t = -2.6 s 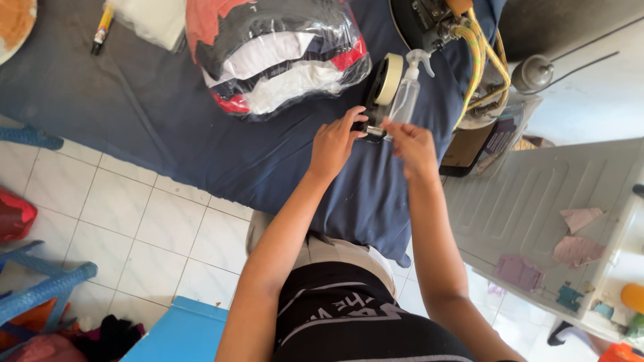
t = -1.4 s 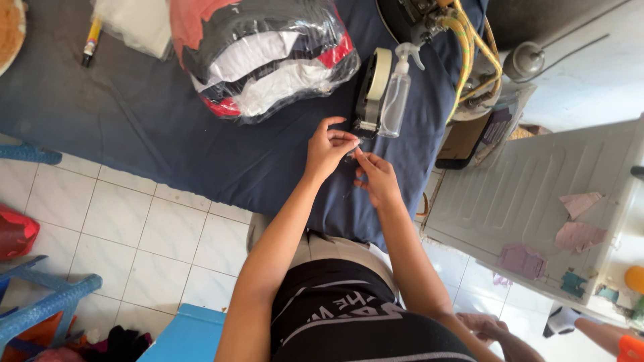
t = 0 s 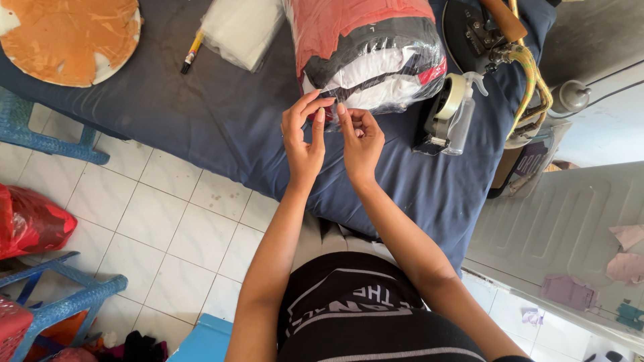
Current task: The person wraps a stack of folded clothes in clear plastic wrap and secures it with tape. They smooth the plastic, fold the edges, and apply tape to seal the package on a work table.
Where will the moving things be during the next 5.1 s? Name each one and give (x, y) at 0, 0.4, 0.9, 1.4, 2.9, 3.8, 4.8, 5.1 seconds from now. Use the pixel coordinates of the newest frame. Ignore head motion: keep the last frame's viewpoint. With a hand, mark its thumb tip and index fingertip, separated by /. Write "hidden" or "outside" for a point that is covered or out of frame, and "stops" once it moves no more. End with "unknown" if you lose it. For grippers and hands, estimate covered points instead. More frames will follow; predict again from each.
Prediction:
left hand: (325, 112)/(318, 93) (329, 110)/(313, 88) (349, 99)/(319, 33) (346, 109)/(336, 48) (346, 110)/(334, 48) (425, 160)/(427, 130) (426, 146)/(438, 119) (415, 138)/(405, 128)
right hand: (341, 108)/(342, 115) (341, 103)/(340, 111) (340, 120)/(343, 116) (339, 122)/(350, 124) (334, 113)/(357, 114) (458, 144)/(455, 141) (437, 162)/(434, 171) (433, 160)/(426, 167)

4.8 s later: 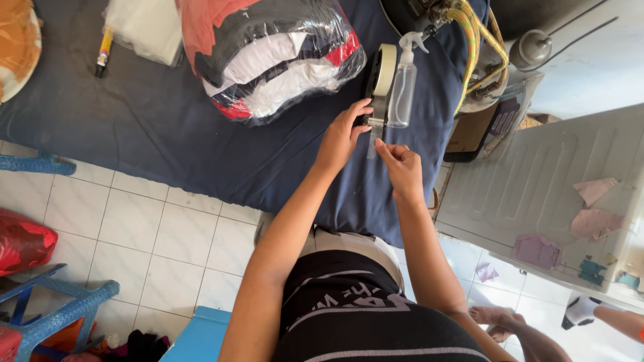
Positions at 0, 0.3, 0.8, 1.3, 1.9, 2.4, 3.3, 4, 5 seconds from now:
strip of clear tape: (372, 146) (368, 147) (365, 144) (363, 140) (339, 150) (300, 152) (249, 116) (240, 113) (234, 102)
left hand: (364, 125)/(369, 96) (352, 118)/(341, 107) (368, 133)/(354, 118) (365, 132)/(351, 120) (334, 146)/(321, 134) (299, 160)/(275, 139) (254, 120)/(224, 120) (259, 124)/(225, 97) (229, 120)/(225, 108)
right hand: (377, 141)/(377, 150) (373, 139)/(369, 147) (368, 138)/(363, 147) (365, 136)/(359, 145) (348, 157)/(360, 143) (303, 151)/(305, 142) (248, 113)/(242, 107) (249, 113)/(244, 104) (247, 96)/(243, 91)

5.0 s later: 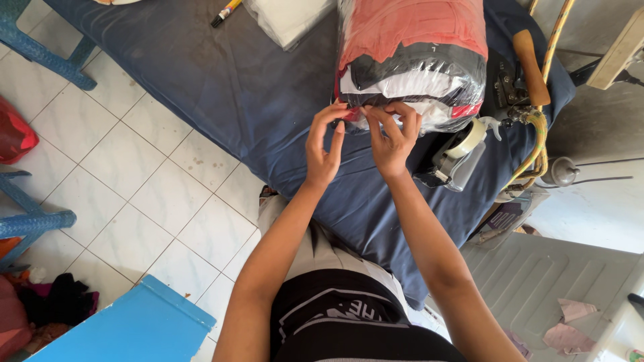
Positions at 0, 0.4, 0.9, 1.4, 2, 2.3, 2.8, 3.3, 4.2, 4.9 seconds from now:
stack of folded clothes in clear plastic: (413, 54) (413, 54) (413, 54) (413, 54) (413, 54) (413, 54) (415, 69) (414, 80) stops
left hand: (343, 124)/(345, 113) (364, 122)/(317, 80) (361, 121)/(320, 77) (359, 124)/(323, 68) (365, 134)/(340, 80) (379, 150)/(333, 103) (380, 134)/(333, 69) (402, 165)/(409, 140) (422, 173)/(438, 149) (431, 184)/(423, 164)
right hand: (366, 112)/(371, 107) (368, 106)/(404, 102) (352, 107)/(402, 95) (371, 102)/(402, 96) (459, 190)/(435, 188) (467, 190)/(452, 186) (455, 170)/(442, 167) (476, 175)/(470, 172) (435, 190)/(427, 195) (426, 188)/(416, 195)

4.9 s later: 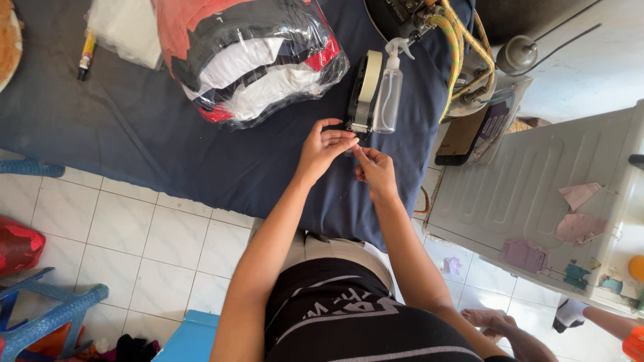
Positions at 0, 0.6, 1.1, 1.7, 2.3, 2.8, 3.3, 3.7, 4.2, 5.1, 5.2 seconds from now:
strip of clear tape: (353, 148) (318, 151) (299, 168) (294, 168) (265, 136) (259, 126) (250, 114) (245, 106) (245, 102) hidden hidden
left hand: (352, 138)/(340, 119) (316, 145)/(301, 125) (301, 168)/(281, 141) (297, 170)/(274, 143) (251, 150)/(251, 141) (249, 138)/(241, 122) (238, 123)/(232, 121) (236, 110)/(228, 108) (233, 105)/(188, 95) (237, 102)/(162, 76) (355, 198)/(313, 167)
right hand: (354, 142)/(351, 152) (335, 149)/(340, 137) (301, 160)/(303, 132) (296, 161)/(300, 154) (274, 127)/(279, 122) (270, 122)/(273, 120) (263, 111)/(267, 105) (255, 102)/(260, 93) (259, 92)/(293, 86) (270, 91)/(300, 71) (288, 92)/(304, 77)

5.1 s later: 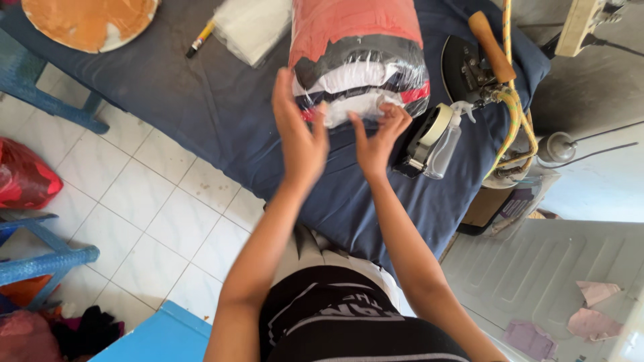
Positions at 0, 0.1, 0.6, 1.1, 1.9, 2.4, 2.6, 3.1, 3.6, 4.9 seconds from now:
stack of folded clothes in clear plastic: (357, 50) (357, 50) (357, 50) (357, 50) (323, 15) (321, 13) (322, 14) (311, 49) (311, 36) (326, 70)
left hand: (340, 111)/(295, 72) (437, 218)/(431, 175) unknown
right hand: (353, 113)/(386, 104) (369, 118)/(386, 110) (339, 168)/(342, 163) (416, 126)/(420, 125) (320, 135)/(344, 104) (465, 12)/(449, 11) (421, 41)/(422, 47) (500, 88)/(463, 90) (423, 25)/(410, 41) (373, 167)/(384, 139)

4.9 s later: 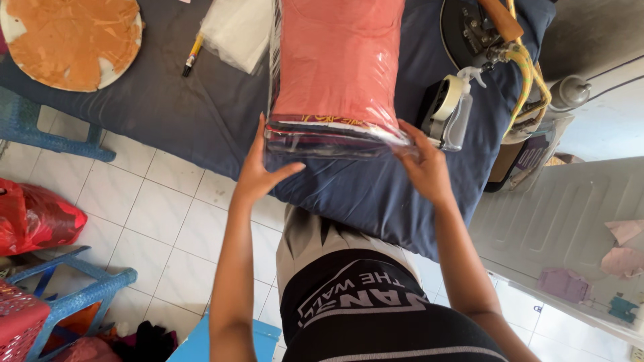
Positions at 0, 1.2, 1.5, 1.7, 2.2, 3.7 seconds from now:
stack of folded clothes in clear plastic: (338, 68) (332, 73) (335, 73) (334, 74) (343, 62) (319, 65)
left hand: (297, 167)/(262, 119) (376, 180)/(408, 132) (398, 159)/(400, 137) (422, 144)/(406, 116) (412, 108)/(409, 93) (409, 158)/(415, 137)
right hand: (395, 151)/(401, 122) (427, 174)/(428, 168) (431, 159)/(428, 154) (430, 140)/(427, 135) (387, 99)/(388, 95) (441, 139)/(442, 137)

